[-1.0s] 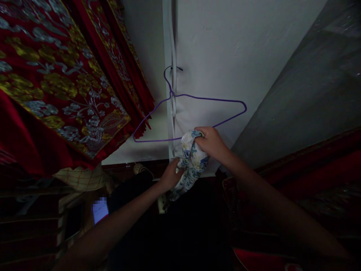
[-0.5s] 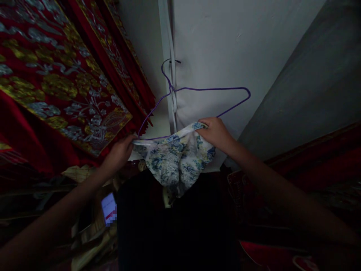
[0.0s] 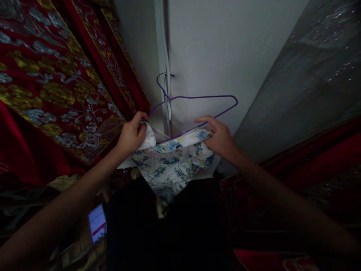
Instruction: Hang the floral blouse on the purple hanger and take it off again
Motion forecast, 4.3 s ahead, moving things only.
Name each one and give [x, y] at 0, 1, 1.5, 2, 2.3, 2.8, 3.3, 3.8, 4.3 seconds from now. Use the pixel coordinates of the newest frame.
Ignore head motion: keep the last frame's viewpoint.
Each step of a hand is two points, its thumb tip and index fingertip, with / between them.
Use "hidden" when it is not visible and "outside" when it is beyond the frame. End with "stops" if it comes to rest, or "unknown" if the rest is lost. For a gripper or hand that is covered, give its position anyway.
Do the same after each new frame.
white and blue floral blouse: [172, 162] [171, 157] [179, 149] [174, 146] [183, 136] [145, 205] [162, 161] [167, 159] [166, 153]
purple wire hanger: [169, 99] [168, 101] [168, 98] [165, 101] [161, 91] [124, 146] [183, 110] [171, 101] [174, 103]
left hand: [144, 123]/[149, 116] [139, 119]/[146, 117] [134, 118]/[135, 120] [130, 121]/[134, 120] [136, 110]/[137, 114] [130, 115]/[154, 132] [138, 139]/[149, 143] [149, 163]/[148, 160] [152, 175]/[150, 168]
right hand: [200, 135]/[197, 121] [207, 121]/[212, 108] unknown

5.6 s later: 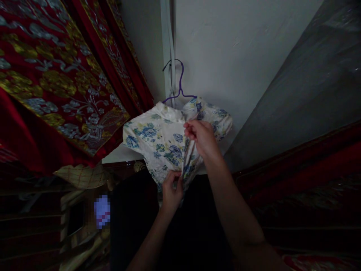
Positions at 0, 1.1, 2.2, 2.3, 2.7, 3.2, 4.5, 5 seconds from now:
white and blue floral blouse: [172, 143] [174, 145] [193, 170] [193, 172] [181, 168] [166, 169] [183, 153] [187, 150]
left hand: [182, 176]/[184, 178] [170, 117]/[168, 115] [188, 176]/[189, 175] [187, 174]/[188, 170] [168, 169]/[166, 176] unknown
right hand: [188, 120]/[186, 127] [181, 132]/[182, 142] [185, 170]/[172, 171] [188, 169]/[172, 170] [186, 145]/[188, 137] [194, 134]/[195, 138] [228, 126]/[234, 109] unknown

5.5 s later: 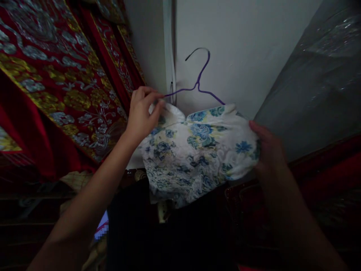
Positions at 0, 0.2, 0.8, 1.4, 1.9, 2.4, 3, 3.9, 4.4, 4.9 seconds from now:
white and blue floral blouse: [195, 152] [191, 174] [145, 182] [177, 151] [174, 157] [172, 153] [176, 155] stops
purple wire hanger: [197, 88] [180, 115] [134, 135] [171, 86] [170, 107] stops
left hand: [164, 103]/[164, 101] [176, 104]/[181, 110] [139, 139]/[142, 137] [162, 141]/[167, 135] [174, 170]/[173, 171] [178, 175]/[180, 175] [173, 135]/[159, 133] [170, 133]/[159, 126] [171, 131]/[162, 120] [174, 137]/[170, 121]
right hand: [244, 122]/[239, 126] [215, 172]/[213, 174] [192, 144]/[192, 149] [231, 95]/[225, 102] [221, 123]/[219, 128] [175, 183]/[176, 177] [180, 177]/[179, 179] [171, 131]/[171, 135] [171, 130]/[168, 129] [174, 131]/[174, 134]

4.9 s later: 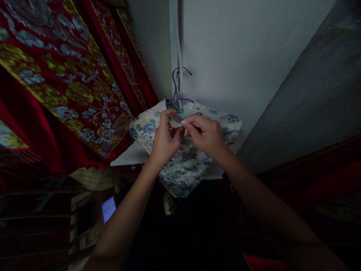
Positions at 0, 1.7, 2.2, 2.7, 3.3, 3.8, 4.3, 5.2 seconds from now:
white and blue floral blouse: [183, 151] [185, 189] [191, 164] [181, 169] [180, 157] [187, 148] [183, 149] [170, 208]
purple wire hanger: [176, 97] [176, 97] [176, 97] [176, 97] [179, 99] [175, 95] [173, 97] [164, 146]
left hand: [182, 131]/[178, 114] [187, 182]/[192, 170] [174, 176]/[164, 180] [153, 171]/[144, 177] [145, 121]/[150, 119] [136, 111]/[137, 107] [143, 109]/[144, 109] [178, 132]/[185, 146]
right hand: [184, 124]/[183, 128] [182, 154]/[179, 165] [196, 134]/[194, 125] [200, 134]/[202, 139] [208, 133]/[206, 121] [225, 117]/[225, 120] [235, 112]/[219, 113] [173, 161]/[173, 130]

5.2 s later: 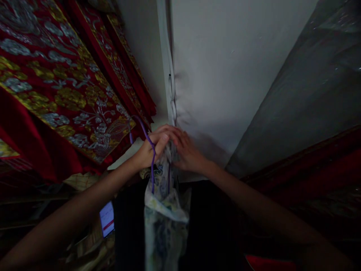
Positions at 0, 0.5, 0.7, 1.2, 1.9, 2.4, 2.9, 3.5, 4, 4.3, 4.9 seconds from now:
white and blue floral blouse: [165, 211] [166, 160] [171, 145] [173, 156] [170, 155] [168, 157] [167, 154] [180, 147] stops
purple wire hanger: [153, 149] [188, 110] [188, 88] [176, 105] stops
left hand: [169, 134]/[178, 148] [141, 131]/[152, 137] [134, 141]/[151, 146] [152, 167]/[152, 165] [159, 180]/[157, 173] [160, 187]/[159, 179] [152, 185]/[141, 177] [182, 186]/[185, 189] [179, 150]/[174, 133] [180, 123]/[180, 120] [149, 161]/[149, 162]
right hand: [168, 162]/[168, 132] [195, 146]/[208, 116] [202, 128]/[210, 99] [198, 149]/[197, 138] [179, 173]/[179, 178] [180, 174]/[179, 181] [184, 176]/[186, 181] [184, 141]/[183, 150] [183, 127]/[183, 141] [183, 125]/[181, 137] [181, 170]/[176, 178]

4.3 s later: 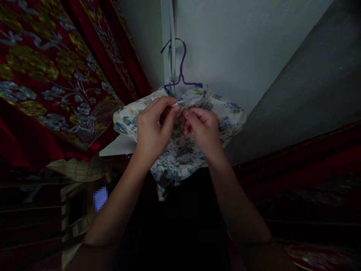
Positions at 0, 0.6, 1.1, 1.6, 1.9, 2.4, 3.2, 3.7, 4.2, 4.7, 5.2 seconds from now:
white and blue floral blouse: [179, 135] [179, 136] [184, 145] [177, 184] [180, 178] [167, 161] [171, 156] [184, 145] [179, 139] [200, 123] [134, 185]
purple wire hanger: [181, 81] [181, 81] [181, 81] [181, 81] [181, 81] [181, 81] [187, 78] [176, 81] [178, 81] [215, 52] [134, 143]
left hand: [180, 106]/[181, 104] [143, 149]/[144, 150] [167, 165]/[168, 163] [178, 163]/[183, 163] [171, 154]/[179, 149] [142, 164]/[139, 170] [147, 112]/[160, 98] [138, 101]/[141, 96] [135, 105]/[137, 108] [129, 85]/[136, 84] [140, 147]/[144, 159]
right hand: [183, 110]/[180, 123] [177, 160]/[172, 167] [187, 161]/[184, 169] [186, 160]/[171, 162] [168, 171]/[170, 162] [186, 121]/[182, 124] [198, 138]/[193, 134] [227, 113]/[228, 119] [236, 104]/[218, 109] [294, 100]/[258, 93] [192, 148]/[185, 131]

